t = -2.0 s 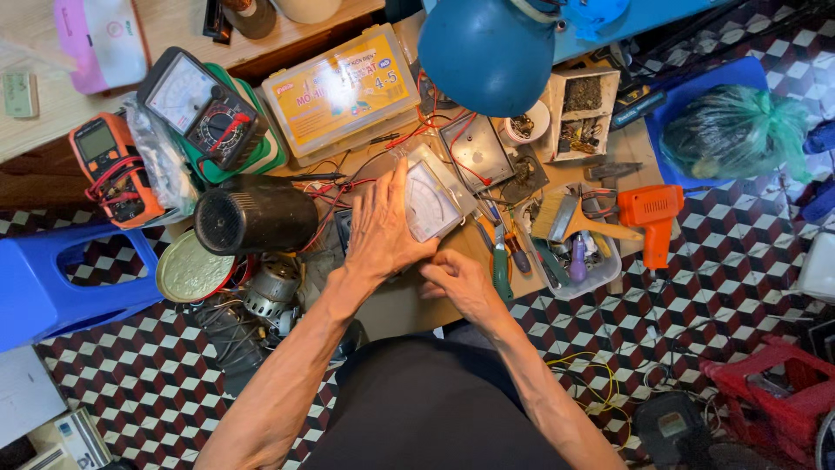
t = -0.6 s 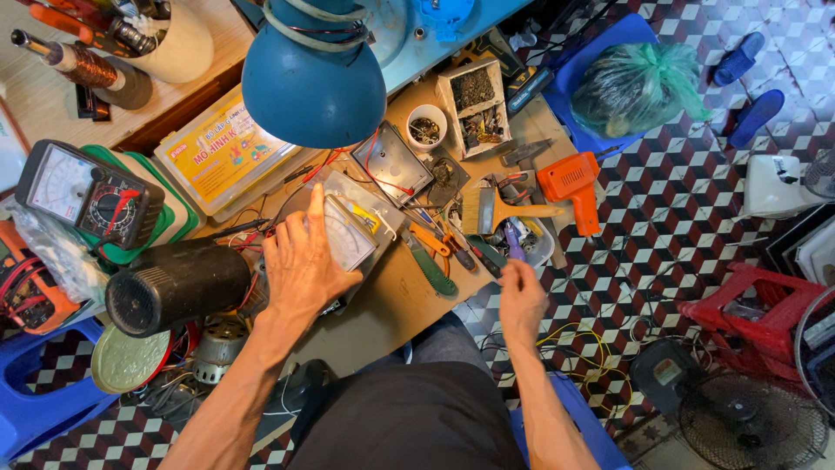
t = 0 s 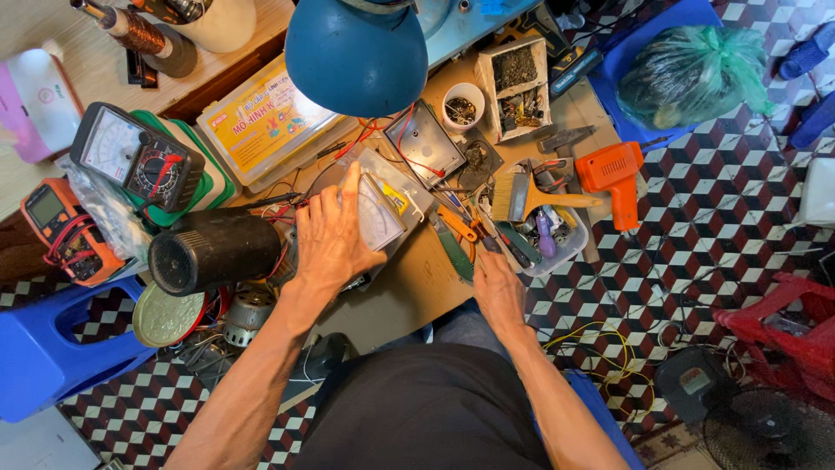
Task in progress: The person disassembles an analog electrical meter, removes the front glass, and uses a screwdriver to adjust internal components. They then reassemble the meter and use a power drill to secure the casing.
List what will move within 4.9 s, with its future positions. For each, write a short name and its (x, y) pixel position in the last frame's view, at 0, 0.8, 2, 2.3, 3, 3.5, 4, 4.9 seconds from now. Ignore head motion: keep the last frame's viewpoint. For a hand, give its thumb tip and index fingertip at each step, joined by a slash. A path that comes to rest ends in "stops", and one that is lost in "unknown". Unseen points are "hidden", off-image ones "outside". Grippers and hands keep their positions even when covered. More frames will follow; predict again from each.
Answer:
grey analog meter with clear dial cover: (368, 222) (368, 216) (270, 264) (263, 238) (256, 210) (247, 210) (239, 211) (247, 219)
purple-handled screwdriver: (545, 235) (545, 235) (606, 252) (417, 183) (416, 153) (391, 130) (355, 167) (398, 185)
left hand: (379, 258)/(349, 162) (377, 254)/(350, 159) (303, 287)/(249, 221) (297, 267)/(238, 195) (286, 235)/(229, 172) (275, 238)/(220, 172) (269, 233)/(207, 169) (277, 244)/(215, 178)
right hand: (478, 262)/(480, 249) (470, 226)/(478, 217) (421, 385)/(449, 332) (302, 238)/(313, 226) (283, 196)/(296, 167) (252, 171)/(263, 139) (226, 181)/(229, 149) (279, 231)/(287, 200)

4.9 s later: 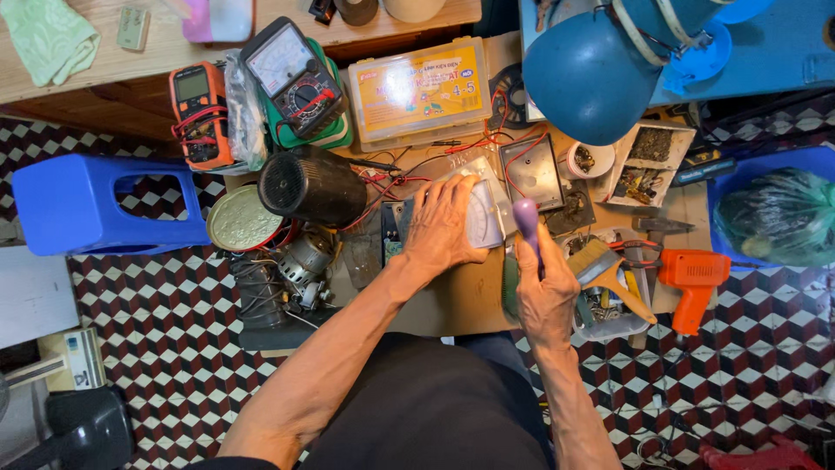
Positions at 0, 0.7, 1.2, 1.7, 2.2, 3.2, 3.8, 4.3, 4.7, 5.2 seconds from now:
grey analog meter with clear dial cover: (475, 219) (465, 225) (493, 212) (494, 203) (479, 202) (519, 199) (494, 224) (463, 277) (445, 301) (430, 295)
purple-handled screwdriver: (527, 225) (518, 220) (525, 183) (527, 166) (542, 210) (578, 175) (532, 199) (495, 250) (479, 274) (464, 288)
left hand: (483, 251)/(473, 175) (486, 261)/(462, 180) (507, 241)/(489, 171) (508, 233)/(491, 158) (503, 224)/(462, 159) (510, 221)/(492, 190) (498, 234)/(481, 213) (465, 279)/(464, 264) (442, 305)/(445, 287) (430, 306)/(427, 278)
right hand: (524, 249)/(539, 224) (512, 244)/(522, 225) (536, 200)/(543, 177) (536, 181)/(542, 159) (534, 226)/(522, 239) (565, 197)/(554, 192) (524, 212)/(513, 208) (486, 262)/(479, 256) (467, 287)/(462, 286) (447, 294)/(450, 291)

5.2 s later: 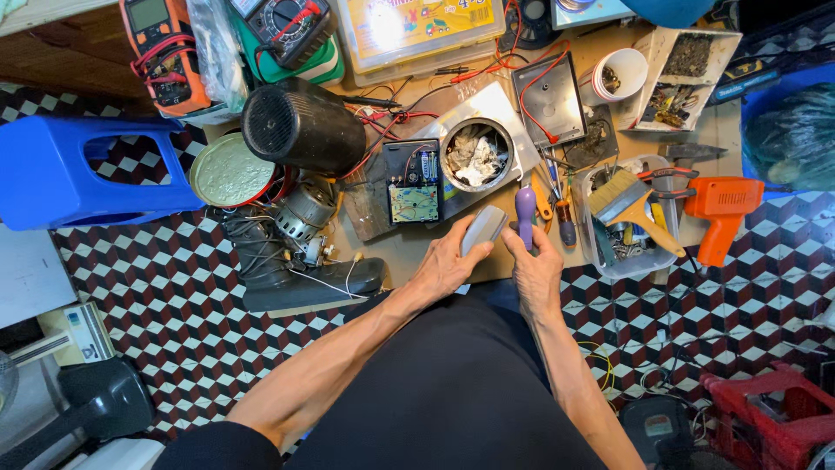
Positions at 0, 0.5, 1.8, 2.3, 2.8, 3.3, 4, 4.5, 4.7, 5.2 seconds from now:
grey analog meter with clear dial cover: (484, 234) (488, 243) (485, 238) (531, 229) (540, 193) (504, 138) (535, 99) (517, 80) (506, 87) (538, 64)
purple-handled screwdriver: (526, 222) (520, 228) (549, 245) (573, 245) (584, 223) (635, 133) (591, 69) stops
orange-handled knife: (539, 189) (539, 189) (539, 189) (539, 189) (539, 189) (539, 189) (546, 160) (571, 201) (592, 216) (602, 155)
left hand: (488, 246)/(476, 215) (491, 255)/(480, 224) (480, 236)/(471, 201) (505, 226)/(488, 197) (519, 177)/(519, 160) (461, 100)/(471, 95) (526, 57)/(525, 47) (551, 17)/(547, 29) (541, 27)/(540, 29) (576, 92)/(500, 1)
right hand: (507, 231)/(506, 228) (504, 243)/(507, 243) (537, 243)/(535, 256) (569, 233)/(556, 228) (593, 209)/(572, 202) (663, 124)/(671, 111) (584, 118)/(589, 113) (615, 183)/(615, 182) (634, 207)/(621, 196) (676, 147)/(655, 128)

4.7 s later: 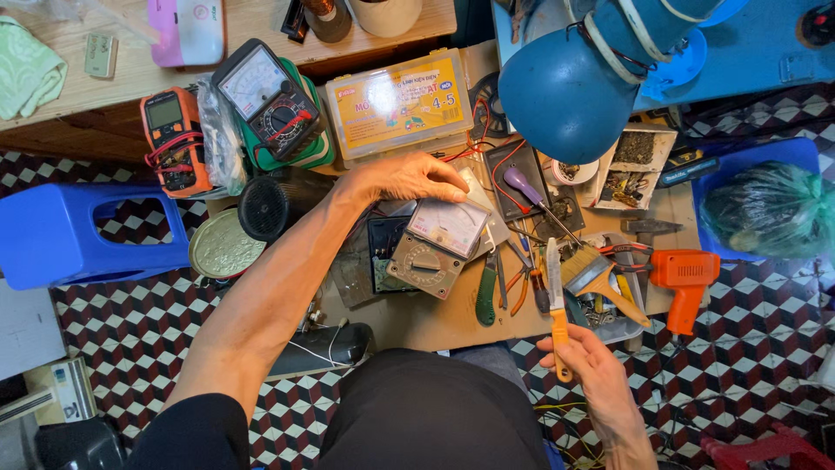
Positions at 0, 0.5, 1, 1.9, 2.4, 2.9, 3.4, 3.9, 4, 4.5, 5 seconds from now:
grey analog meter with clear dial cover: (438, 243) (465, 226) (500, 206) (497, 203) (498, 205) (499, 206) (498, 205) (498, 207) (498, 206) (506, 204) (507, 200)
orange-handled knife: (557, 311) (558, 258) (524, 239) (488, 269) (490, 271) (473, 272) (471, 271) (478, 268) (478, 268) (491, 264) (503, 276)
left hand: (462, 202)/(469, 192) (499, 248)/(429, 177) (529, 234)/(483, 158) (530, 228)/(483, 157) (526, 230)/(486, 158) (526, 231)/(486, 157) (525, 234)/(485, 159) (529, 238)/(483, 160) (531, 234)/(482, 158) (538, 232)/(488, 158) (537, 231)/(494, 156)
right hand: (564, 344)/(556, 327) (581, 309)/(568, 284) (590, 229)/(572, 220) (566, 238)/(538, 221) (568, 242)/(545, 236) (562, 254)/(541, 222) (550, 268)/(541, 227) (554, 264)/(546, 223) (555, 263)/(545, 225) (557, 252)/(559, 242) (570, 259)/(572, 245)

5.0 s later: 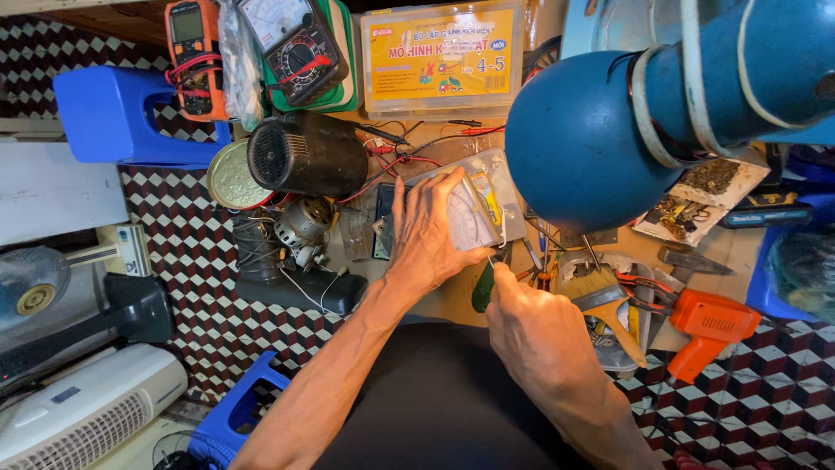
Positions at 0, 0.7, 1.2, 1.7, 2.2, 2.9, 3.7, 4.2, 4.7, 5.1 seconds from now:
grey analog meter with clear dial cover: (462, 219) (466, 215) (467, 215) (462, 216) (473, 214) (473, 215) (479, 213) (483, 194) (489, 202) (492, 211)
orange-handled knife: (493, 261) (484, 191) (484, 190) (474, 189) hidden hidden (494, 189) (502, 186) (527, 192) (547, 198)
left hand: (488, 258)/(457, 170) (498, 250)/(463, 168) (501, 250)/(462, 170) (490, 251)/(456, 170) (490, 233)/(464, 167) (492, 241)/(461, 173) (484, 227)/(478, 161) (489, 216)/(500, 172) (495, 219)/(482, 156) (512, 246)/(477, 161)
right hand: (498, 304)/(506, 291) (498, 203)/(490, 189) (493, 203)/(487, 198) (518, 213)/(503, 185) (510, 210)/(511, 198) (505, 215)/(501, 201) (494, 218)/(501, 192) (498, 212)/(507, 196) (506, 236)/(513, 233) (517, 202)/(515, 199)

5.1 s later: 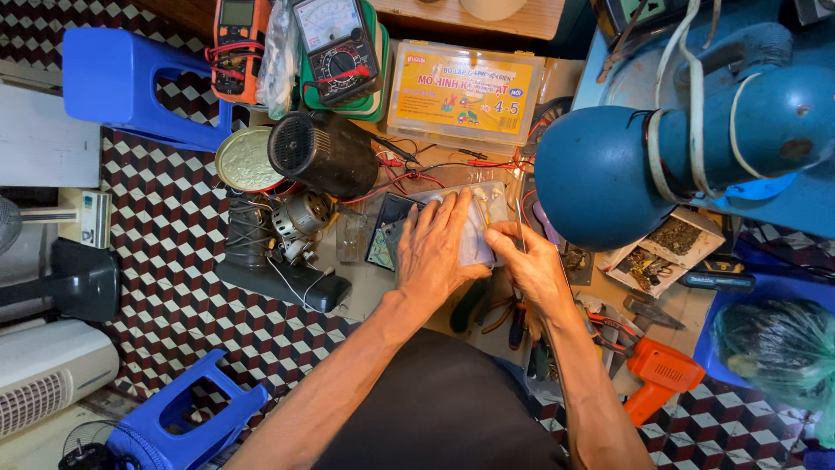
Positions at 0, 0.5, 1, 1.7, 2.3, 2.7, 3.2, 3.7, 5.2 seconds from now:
grey analog meter with clear dial cover: (470, 238) (462, 239) (435, 244) (429, 244) (429, 256) (460, 255) (501, 262) (496, 250) (439, 271)
orange-handled knife: (521, 235) (511, 240) (515, 255) (502, 266) (482, 300) (470, 318) (494, 306) (497, 310) (497, 297)
left hand: (482, 274)/(464, 189) (479, 272)/(456, 191) (422, 251)/(418, 211) (426, 219)/(431, 213) (411, 259)/(424, 216) (441, 271)/(447, 228) (477, 279)/(481, 240) (504, 259)/(502, 223) (425, 217)/(454, 222)
right hand: (494, 234)/(492, 232) (478, 234)/(481, 230) (483, 243)/(486, 244) (475, 247)/(475, 260) (483, 265)/(470, 274) (502, 277)/(478, 278) (532, 269)/(512, 245) (524, 267)/(498, 264) (479, 270)/(467, 272)

